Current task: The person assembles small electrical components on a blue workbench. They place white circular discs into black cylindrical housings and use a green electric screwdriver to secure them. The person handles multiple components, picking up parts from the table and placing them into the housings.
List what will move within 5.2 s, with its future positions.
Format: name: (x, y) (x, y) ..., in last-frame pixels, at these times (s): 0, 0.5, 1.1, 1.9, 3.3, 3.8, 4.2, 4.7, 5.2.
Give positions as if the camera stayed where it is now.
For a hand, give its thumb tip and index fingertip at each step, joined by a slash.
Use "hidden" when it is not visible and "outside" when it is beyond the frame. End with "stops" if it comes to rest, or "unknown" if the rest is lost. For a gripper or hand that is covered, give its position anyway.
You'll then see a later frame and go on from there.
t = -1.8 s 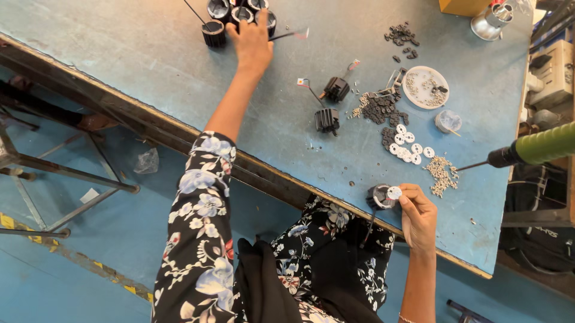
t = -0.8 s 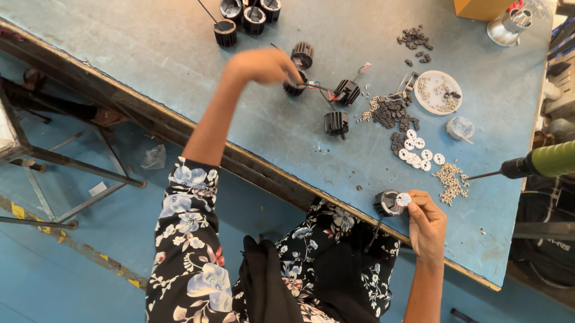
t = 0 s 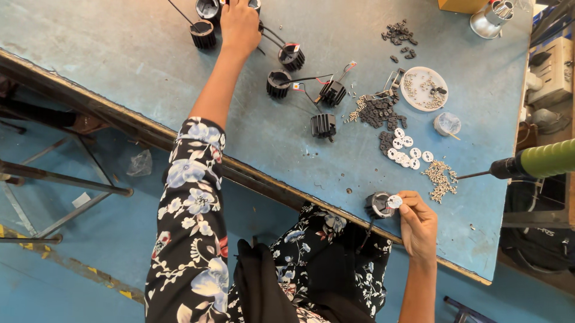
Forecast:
left hand: (252, 30)/(251, 25) (258, 3)/outside (254, 0)/outside outside (308, 17)/(309, 6) (313, 28)/outside (316, 32)/outside (317, 42)/outside (322, 45)/outside

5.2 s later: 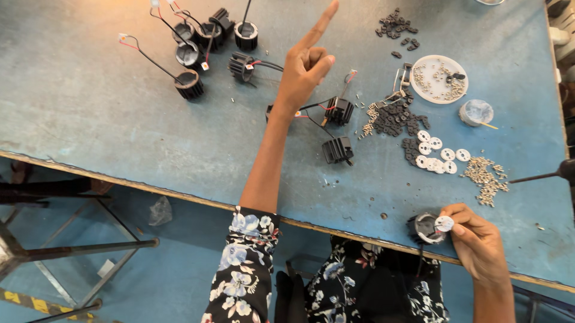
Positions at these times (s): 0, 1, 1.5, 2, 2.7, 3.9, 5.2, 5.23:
black cylindrical housing with cable: (426, 229) (426, 229) (426, 229) (426, 229) (426, 229) (426, 229) (414, 235) (414, 235)
white circular disc: (444, 223) (445, 223) (446, 222) (447, 223) (449, 217) (431, 213) (415, 224) (415, 224)
left hand: (331, 62)/(327, 12) (336, 64)/(339, 11) (346, 77)/(356, 26) (352, 85)/(362, 29) (282, 33)/outside (267, 29)/outside (406, 227)/(403, 216) (404, 227)/(404, 218)
right hand: (457, 228)/(447, 227) (458, 227)/(448, 230) (459, 227)/(449, 229) (459, 226)/(450, 228) (461, 220)/(451, 222) (442, 218)/(433, 217) (429, 227)/(419, 223) (429, 227)/(418, 223)

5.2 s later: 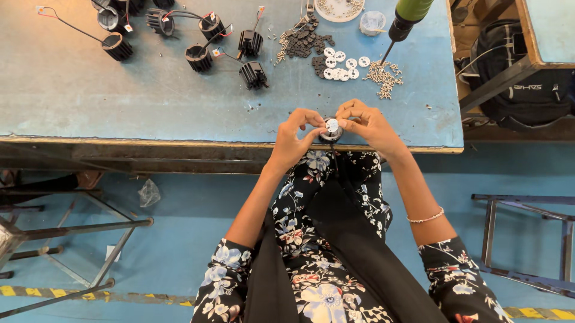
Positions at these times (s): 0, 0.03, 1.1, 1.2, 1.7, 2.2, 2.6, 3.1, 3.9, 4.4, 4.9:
black cylindrical housing with cable: (331, 133) (331, 133) (338, 116) (344, 119) stops
white circular disc: (332, 125) (332, 125) (344, 103) (347, 104) (345, 106) stops
left hand: (324, 129)/(319, 119) (323, 130)/(320, 121) (343, 127)/(331, 94) (341, 124)/(335, 95) (335, 109)/(327, 90) (340, 116)/(340, 107) (339, 117)/(341, 106) (340, 116)/(340, 108) (339, 119)/(338, 111) (339, 113)/(336, 109) (340, 112)/(337, 110)
right hand: (341, 123)/(336, 125) (341, 123)/(336, 125) (354, 105)/(351, 107) (356, 104)/(354, 108) (353, 107)/(350, 108) stops

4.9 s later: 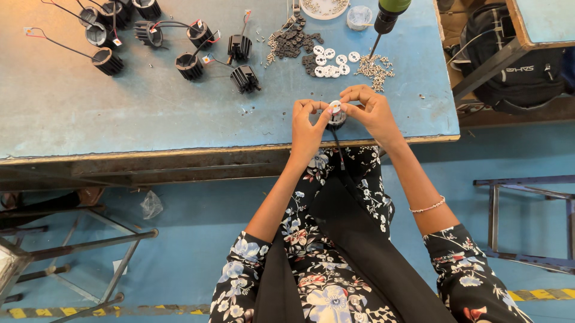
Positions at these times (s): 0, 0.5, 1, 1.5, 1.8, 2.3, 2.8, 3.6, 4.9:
black cylindrical housing with cable: (335, 118) (335, 118) (335, 118) (335, 118) (335, 118) (335, 118) (335, 118) (332, 126) (327, 138)
white circular disc: (335, 107) (335, 108) (333, 107) (333, 108) (334, 107) (333, 108) (333, 111) (336, 115) (327, 138)
left hand: (331, 110)/(328, 108) (331, 110)/(328, 109) (329, 109)/(327, 108) (330, 111)/(325, 105) (330, 110)/(326, 106) (328, 111)/(326, 108) (328, 112)/(324, 110) (343, 135)/(324, 116) (324, 156)/(319, 155)
right hand: (344, 107)/(342, 105) (342, 108)/(341, 107) (342, 108)/(340, 105) (341, 106)/(339, 107) (342, 105)/(340, 107) (340, 109)/(339, 107) (341, 111)/(340, 107) (343, 117)/(341, 118) (333, 137)/(334, 134)

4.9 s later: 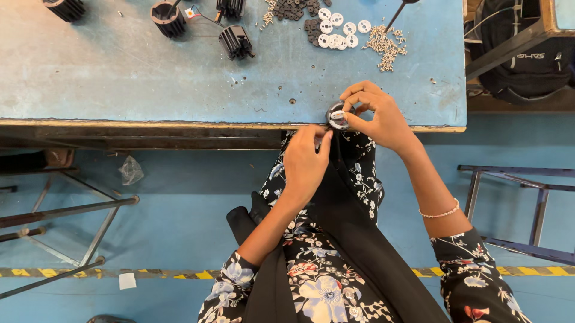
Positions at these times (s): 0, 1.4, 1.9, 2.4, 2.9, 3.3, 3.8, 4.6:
black cylindrical housing with cable: (339, 117) (342, 116) (343, 113) (347, 113) (348, 114) (350, 121) (348, 122) (339, 109)
white circular disc: (337, 115) (344, 119) (344, 115) (348, 117) (347, 114) (347, 122) (345, 121) (332, 110)
left hand: (331, 134)/(325, 133) (343, 133)/(339, 111) (344, 128)/(343, 106) (348, 131)/(345, 111) (345, 134)/(344, 113) (343, 140)/(347, 119) (339, 140)/(344, 118) (329, 128)/(330, 107)
right hand: (344, 114)/(346, 110) (349, 114)/(352, 113) (354, 110)/(356, 115) (353, 110)/(357, 107) (379, 87)/(383, 89) (376, 83)/(382, 86) (367, 100)/(368, 88) (333, 131)/(325, 90)

